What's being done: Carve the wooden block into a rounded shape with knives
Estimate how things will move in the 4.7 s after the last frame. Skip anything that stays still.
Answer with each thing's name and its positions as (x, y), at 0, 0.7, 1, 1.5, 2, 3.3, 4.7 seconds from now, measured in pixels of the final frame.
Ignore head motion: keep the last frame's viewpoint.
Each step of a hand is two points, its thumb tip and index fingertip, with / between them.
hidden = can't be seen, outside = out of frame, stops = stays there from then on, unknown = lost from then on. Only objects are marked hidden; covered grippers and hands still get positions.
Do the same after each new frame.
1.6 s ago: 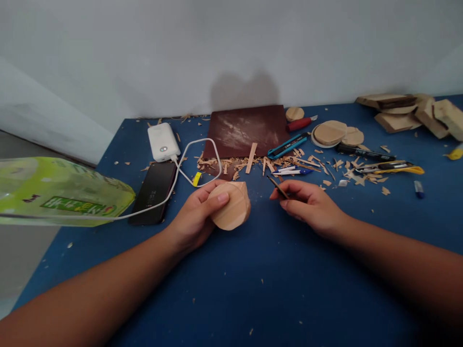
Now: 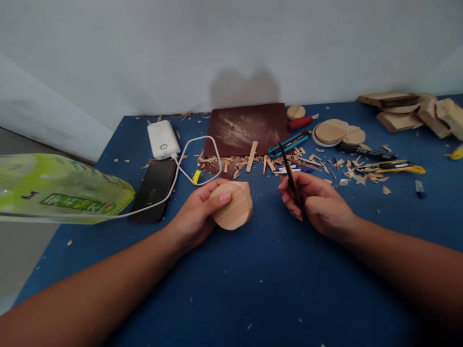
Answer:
round wooden block: (232, 205) (232, 205) (233, 205) (233, 205) (233, 205) (233, 205) (237, 197)
yellow and black utility knife: (291, 179) (293, 171) (289, 174) (287, 177) (286, 179) (285, 180) (279, 182)
right hand: (307, 214)/(284, 190) (288, 212)/(290, 184) (285, 218)/(288, 189) (282, 219)/(288, 193) (282, 221)/(290, 196) (277, 217)/(285, 199) (275, 213)/(269, 197)

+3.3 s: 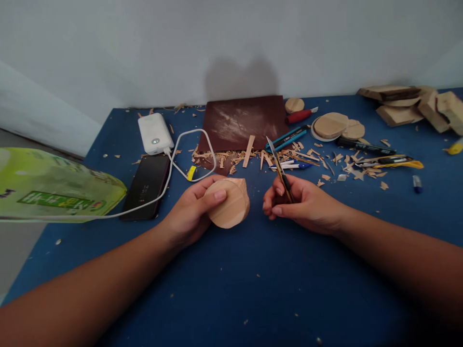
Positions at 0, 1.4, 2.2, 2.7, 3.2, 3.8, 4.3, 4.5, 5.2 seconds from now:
round wooden block: (228, 202) (233, 194) (204, 195) (218, 205) (215, 210) (227, 221) stops
yellow and black utility knife: (282, 176) (276, 178) (272, 189) (259, 150) (252, 201) (251, 207) (252, 206) (250, 203) (249, 205)
left hand: (228, 192)/(232, 185) (227, 187)/(233, 180) (208, 226)/(219, 198) (230, 237)/(232, 205) (244, 229)/(225, 193) (251, 241)/(235, 205) (248, 244)/(231, 207) (247, 243)/(231, 208) (248, 232)/(229, 202)
right hand: (274, 215)/(282, 195) (272, 210)/(266, 194) (269, 197)/(260, 194) (242, 162)/(241, 157) (250, 190)/(232, 183) (248, 200)/(236, 187) (251, 203)/(247, 200) (253, 195)/(248, 193) (249, 205)/(247, 203)

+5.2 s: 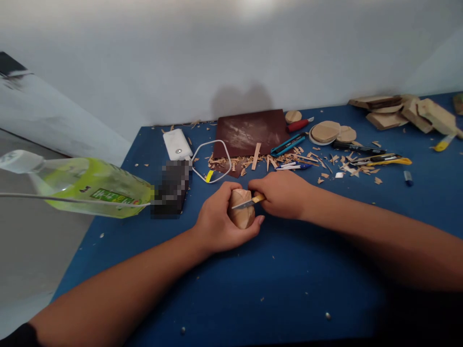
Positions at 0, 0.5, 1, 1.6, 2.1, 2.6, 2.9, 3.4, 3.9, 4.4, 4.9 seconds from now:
round wooden block: (242, 209) (239, 202) (238, 196) (237, 196) (241, 202) (237, 202) (241, 207) (235, 202) (242, 220) (242, 207) (242, 201)
yellow and black utility knife: (259, 199) (258, 195) (260, 182) (267, 164) (258, 194) (257, 194) (257, 197) (257, 189) (267, 167) (259, 196) (260, 188)
left hand: (260, 219)/(244, 194) (258, 212)/(242, 191) (257, 206)/(240, 186) (257, 207)/(239, 188) (259, 213)/(244, 191) (257, 215)/(244, 194) (260, 220)/(248, 196) (256, 216)/(244, 195) (260, 238)/(252, 206) (258, 215)/(244, 192) (256, 208)/(240, 186)
right hand: (260, 198)/(257, 198) (261, 193)/(259, 194) (264, 179)/(264, 181) (273, 166)/(271, 168) (258, 194)/(258, 194) (258, 191)/(258, 193) (256, 198)/(257, 199) (260, 187)/(258, 190) (270, 172)/(269, 175) (260, 194)/(262, 195) (260, 188)/(263, 191)

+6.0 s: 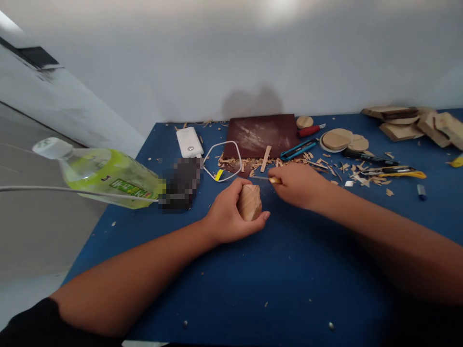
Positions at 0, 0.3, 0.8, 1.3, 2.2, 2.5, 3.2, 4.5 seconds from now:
round wooden block: (250, 202) (250, 203) (251, 209) (248, 205) (249, 210) (251, 206) (253, 215) (249, 199)
yellow and black utility knife: (274, 180) (269, 196) (267, 202) (264, 200) (279, 168) (268, 200) (277, 170) (275, 177)
left hand: (267, 216)/(253, 191) (267, 222)/(255, 197) (266, 224)/(257, 199) (264, 220)/(255, 197) (268, 226)/(257, 199) (269, 225)/(258, 202) (271, 230)/(260, 203) (264, 208)/(249, 186)
right hand: (276, 184)/(275, 188) (272, 194)/(270, 196) (270, 202)/(266, 204) (267, 199)/(266, 202) (279, 176)/(277, 181) (270, 196)/(267, 198) (279, 175)/(277, 179) (278, 179)/(277, 183)

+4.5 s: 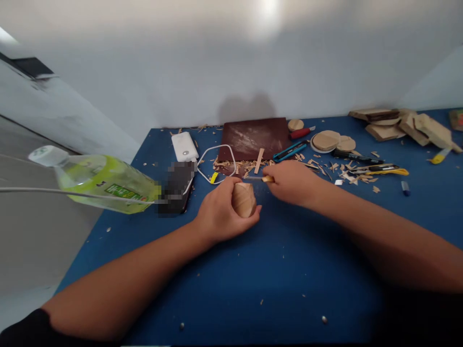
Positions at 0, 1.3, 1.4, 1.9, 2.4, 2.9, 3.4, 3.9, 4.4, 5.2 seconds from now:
round wooden block: (243, 200) (241, 196) (243, 197) (242, 197) (231, 192) (236, 192) stops
yellow and black utility knife: (268, 178) (268, 173) (267, 176) (261, 175) (265, 176) (256, 176) (249, 188) (250, 191) (252, 182) (251, 186)
left hand: (258, 208)/(243, 187) (258, 206)/(242, 184) (259, 207)/(242, 184) (258, 206)/(242, 185) (239, 209)/(246, 191) (248, 208)/(247, 188) (249, 209)/(246, 193) (252, 211)/(246, 194) (250, 206)/(243, 194) (249, 211)/(244, 195)
right hand: (270, 180)/(270, 184) (269, 174)/(268, 177) (264, 179)/(261, 181) (256, 173)/(257, 185) (255, 179)/(268, 186) (252, 184)/(261, 186) (251, 194)/(258, 197) (250, 195)/(256, 196) (251, 183)/(262, 181) (250, 186)/(260, 183)

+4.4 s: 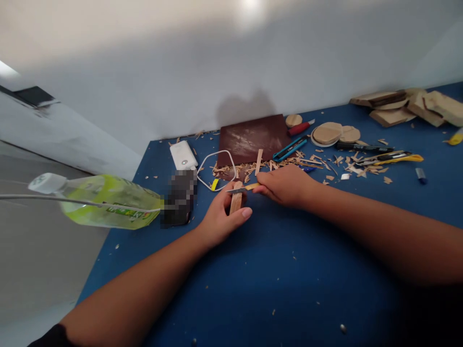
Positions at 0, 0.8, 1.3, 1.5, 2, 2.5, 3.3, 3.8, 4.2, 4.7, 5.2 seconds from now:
round wooden block: (237, 199) (235, 201) (227, 193) (230, 193) (240, 188) (240, 194) (238, 196) (243, 198) (239, 198) (242, 202) (243, 200)
yellow and black utility knife: (253, 186) (252, 190) (260, 169) (260, 169) (260, 177) (260, 179) (254, 187) (268, 152) (257, 189) (260, 192) (257, 180)
left hand: (251, 213)/(244, 199) (251, 219)/(246, 201) (237, 202)/(236, 184) (225, 186)/(230, 179) (237, 186)/(235, 177) (250, 194)/(251, 185) (252, 196)/(252, 193) (253, 197)/(254, 190) (255, 198)/(254, 198) (259, 206)/(255, 213) (255, 198)/(250, 203)
right hand: (252, 188)/(263, 184) (251, 191)/(262, 186) (256, 177)/(260, 177) (258, 176)/(259, 175) (254, 185)/(262, 188) (254, 188)/(254, 187) (253, 190)/(263, 185) (265, 161)/(276, 163) (256, 191)/(267, 187) (258, 195)/(269, 188) (257, 180)/(268, 172)

